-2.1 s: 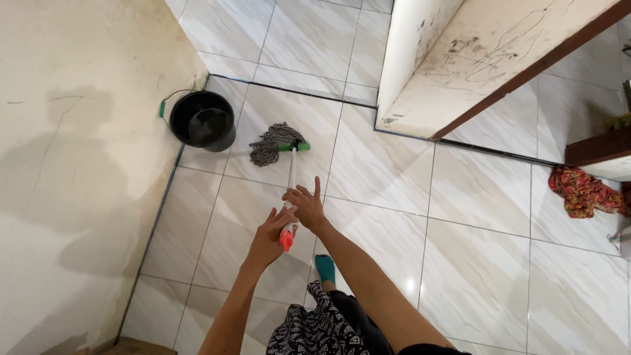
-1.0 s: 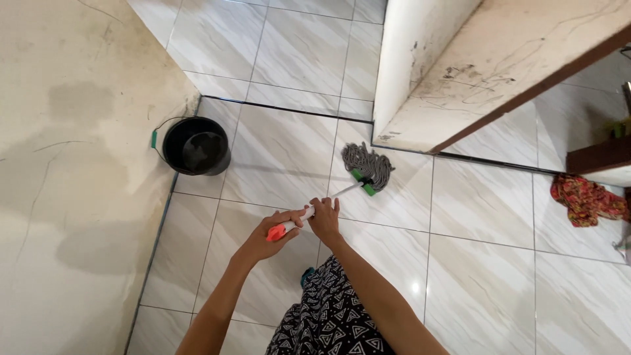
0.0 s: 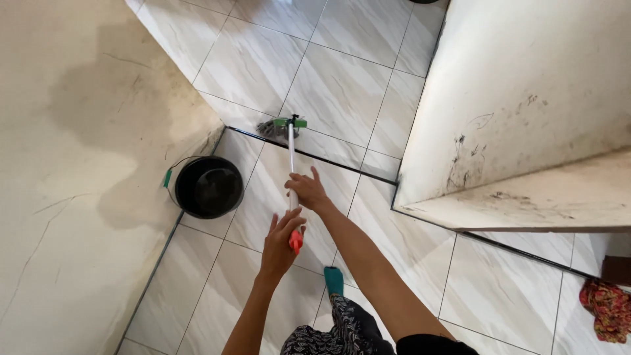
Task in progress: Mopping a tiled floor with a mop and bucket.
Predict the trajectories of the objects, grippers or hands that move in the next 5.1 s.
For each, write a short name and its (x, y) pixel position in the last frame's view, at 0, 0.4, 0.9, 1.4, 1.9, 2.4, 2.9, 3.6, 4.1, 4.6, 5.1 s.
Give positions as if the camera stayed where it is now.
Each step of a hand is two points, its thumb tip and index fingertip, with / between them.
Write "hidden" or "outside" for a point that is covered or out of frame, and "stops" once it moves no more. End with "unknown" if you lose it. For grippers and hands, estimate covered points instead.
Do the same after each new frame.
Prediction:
string mop with white handle: (292, 160) (333, 152) (353, 160) (290, 160) (317, 164) (350, 176) (293, 165) (366, 196) (323, 216) (242, 295) (321, 326)
left hand: (303, 230)/(303, 221) (330, 201)/(335, 194) (324, 196)/(328, 193) (315, 201)/(311, 190) (305, 179)/(302, 172) (325, 224)/(325, 214) (311, 226)/(312, 213) (315, 242)/(313, 232) (300, 302)/(294, 286) outside outside
right hand: (293, 192)/(287, 189) (325, 186)/(323, 177) (330, 179)/(334, 177) (293, 185)/(291, 180) (303, 185)/(305, 178) (327, 200)/(327, 196) (288, 199)/(289, 191) (331, 218)/(331, 215) (301, 236)/(305, 237) (253, 299)/(254, 298) (308, 326)/(310, 322)

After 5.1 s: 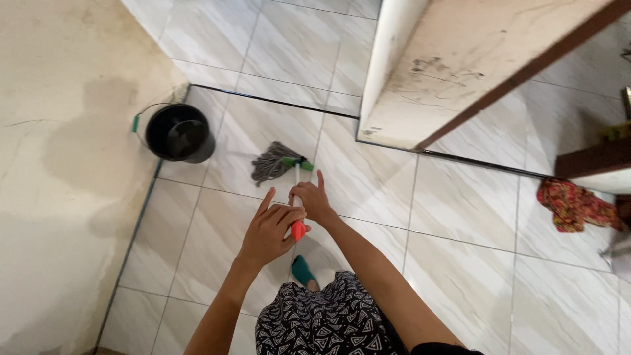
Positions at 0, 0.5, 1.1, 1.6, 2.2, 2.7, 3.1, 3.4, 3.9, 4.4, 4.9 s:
string mop with white handle: (298, 177) (427, 180) (421, 185) (321, 227) (312, 270) (396, 260) (404, 263) (373, 256) (366, 244) stops
left hand: (308, 228)/(302, 215) (386, 221)/(384, 204) (386, 237)/(384, 220) (344, 303)/(329, 291) outside/(319, 353) (384, 335)/(377, 316) (379, 335)/(371, 313) (376, 338)/(363, 321) (376, 342)/(358, 323) (379, 332)/(365, 316) (391, 342)/(377, 329)
right hand: (292, 204)/(293, 201) (382, 192)/(385, 190) (372, 204)/(380, 199) (309, 249)/(311, 237) (310, 288)/(308, 283) (370, 271)/(372, 265) (367, 267)/(374, 260) (352, 266)/(354, 260) (354, 265)/(351, 260) (359, 260)/(353, 257) (365, 265)/(361, 264)

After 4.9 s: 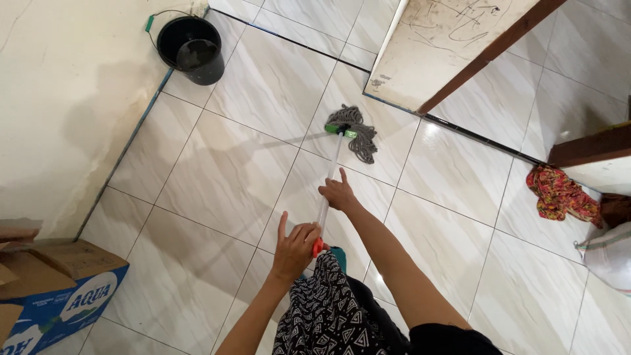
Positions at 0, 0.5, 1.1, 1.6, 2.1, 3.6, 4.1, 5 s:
string mop with white handle: (334, 162) (319, 166) (372, 158) (408, 203) (321, 194) (336, 242) (376, 271) (172, 275)
left hand: (329, 243)/(318, 227) (318, 244)/(306, 227) (353, 215)/(348, 203) (352, 210)/(351, 197) (279, 248)/(268, 232) (281, 291)/(275, 273) (320, 285)/(315, 268) outside
right hand: (328, 197)/(324, 195) (312, 201)/(311, 201) (352, 183)/(350, 178) (363, 202)/(368, 201) (298, 206)/(301, 203) (311, 244)/(315, 236) (340, 253)/(347, 249) (190, 285)/(196, 273)

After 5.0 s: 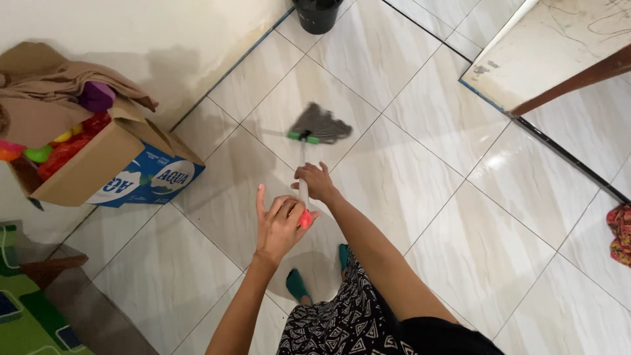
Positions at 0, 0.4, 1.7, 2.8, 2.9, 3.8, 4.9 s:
string mop with white handle: (303, 158) (303, 168) (386, 226) (295, 173) (311, 177) (379, 249) (279, 217)
left hand: (317, 214)/(302, 208) (299, 232)/(288, 226) (328, 242)/(322, 227) (277, 223)/(263, 218) (285, 223)/(272, 215) (313, 255)/(314, 236) (251, 298)/(247, 288)
right hand: (293, 185)/(299, 179) (292, 198)/(296, 193) (347, 220)/(349, 215) (280, 196)/(284, 196) (292, 199)/(295, 197) (338, 231)/(342, 233) (268, 235)/(270, 229)

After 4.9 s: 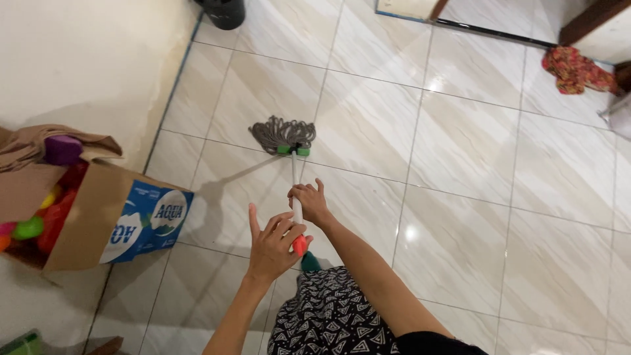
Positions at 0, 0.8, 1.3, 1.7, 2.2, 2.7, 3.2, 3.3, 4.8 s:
string mop with white handle: (295, 174) (436, 198) (387, 173) (370, 171) (428, 180) (399, 177) (414, 153) (420, 153) (377, 212)
left hand: (310, 237)/(303, 230) (378, 225)/(373, 211) (370, 223)/(363, 204) (355, 222)/(348, 207) (389, 219)/(384, 206) (400, 220)/(391, 202) (411, 215)/(408, 196) (412, 218)/(412, 199) (337, 266)/(334, 249)
right hand: (292, 204)/(291, 199) (392, 206)/(395, 194) (366, 190)/(356, 189) (345, 194)/(343, 188) (391, 198)/(393, 189) (372, 195)/(372, 187) (400, 182)/(391, 173) (404, 183)/(397, 175) (347, 219)/(353, 217)

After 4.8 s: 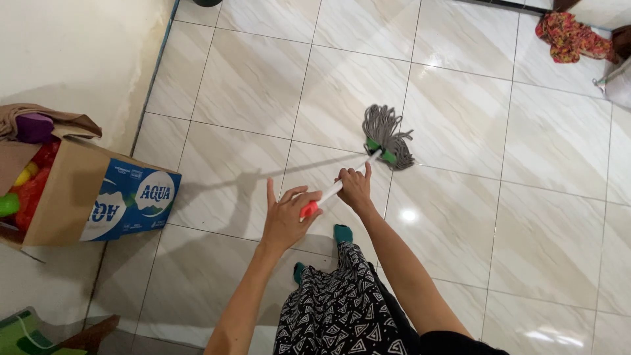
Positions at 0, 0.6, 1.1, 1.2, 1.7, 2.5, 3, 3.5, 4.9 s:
string mop with white handle: (363, 166) (342, 189) (346, 160) (355, 151) (341, 126) (258, 136) (348, 158) (368, 182) (351, 195)
left hand: (323, 211)/(319, 195) (310, 233)/(304, 214) (321, 210)/(314, 192) (331, 207)/(324, 188) (320, 176)/(312, 160) (265, 185)/(252, 174) (294, 186)/(290, 171) (307, 211)/(305, 195) (295, 234)/(290, 213)
right hand: (336, 180)/(342, 178) (322, 196)/(324, 194) (326, 176)/(330, 175) (334, 174)/(339, 170) (318, 153)/(323, 149) (256, 169)/(257, 166) (315, 173)/(319, 169) (332, 186)/(337, 186) (317, 198)/(327, 196)

